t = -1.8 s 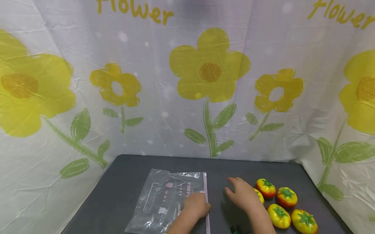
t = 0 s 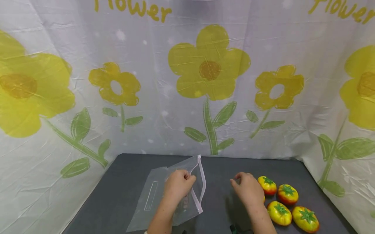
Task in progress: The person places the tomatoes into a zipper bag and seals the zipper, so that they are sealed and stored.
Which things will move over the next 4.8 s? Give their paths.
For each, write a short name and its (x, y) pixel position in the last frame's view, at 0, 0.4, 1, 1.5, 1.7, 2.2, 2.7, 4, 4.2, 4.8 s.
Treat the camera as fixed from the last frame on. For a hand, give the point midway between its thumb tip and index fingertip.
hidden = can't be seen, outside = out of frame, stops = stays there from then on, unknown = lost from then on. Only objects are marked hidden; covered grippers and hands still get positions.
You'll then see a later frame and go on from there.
clear zipper bag with pink seal: (168, 195) (166, 195) (166, 196) (166, 196) (166, 196) (168, 195) (171, 191) stops
yellow-red tomato: (254, 195) (253, 196) (247, 194) (237, 184) (235, 181) (217, 175) (205, 182) (198, 181) stops
right hand: (229, 181) (250, 191) (245, 193) (236, 183) (233, 177) (218, 174) (205, 179) (256, 174) (259, 181) (256, 183)

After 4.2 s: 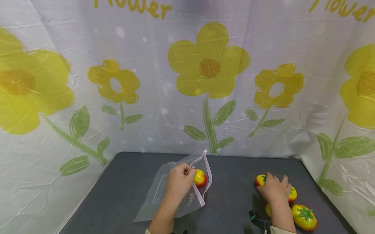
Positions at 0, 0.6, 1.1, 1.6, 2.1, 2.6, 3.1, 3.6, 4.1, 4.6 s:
clear zipper bag with pink seal: (175, 187) (174, 188) (174, 187) (174, 187) (178, 189) (181, 190) (182, 187) stops
yellow-red tomato: (263, 183) (260, 183) (235, 169) (212, 180) (206, 183) (207, 182) hidden hidden hidden hidden
yellow-red tomato: (290, 194) (290, 194) (290, 194) (290, 194) (290, 194) (290, 194) (290, 194) (285, 193) (270, 176) (229, 170)
right hand: (258, 180) (255, 182) (231, 168) (209, 180) (202, 182) (204, 180) (234, 170) (283, 194) (267, 173) (228, 167)

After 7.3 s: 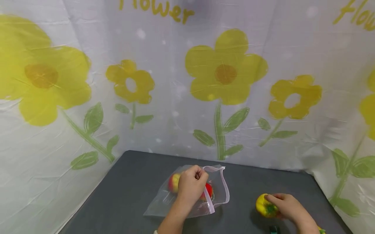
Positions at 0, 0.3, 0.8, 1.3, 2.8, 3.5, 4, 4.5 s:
yellow-red tomato: hidden (258, 191) (228, 191) (216, 204) (203, 205) stops
yellow-red tomato: (321, 231) (321, 231) (321, 231) (321, 231) (321, 231) (321, 231) (313, 227) (308, 225)

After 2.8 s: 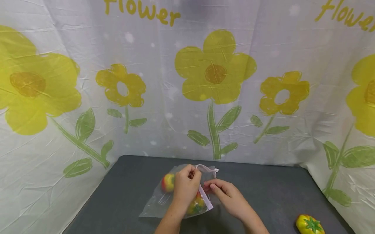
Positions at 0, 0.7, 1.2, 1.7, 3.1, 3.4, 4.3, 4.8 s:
yellow-red tomato: (310, 226) (310, 226) (305, 221) (302, 218) (217, 187) (210, 190) stops
right hand: (204, 185) (265, 181) unknown

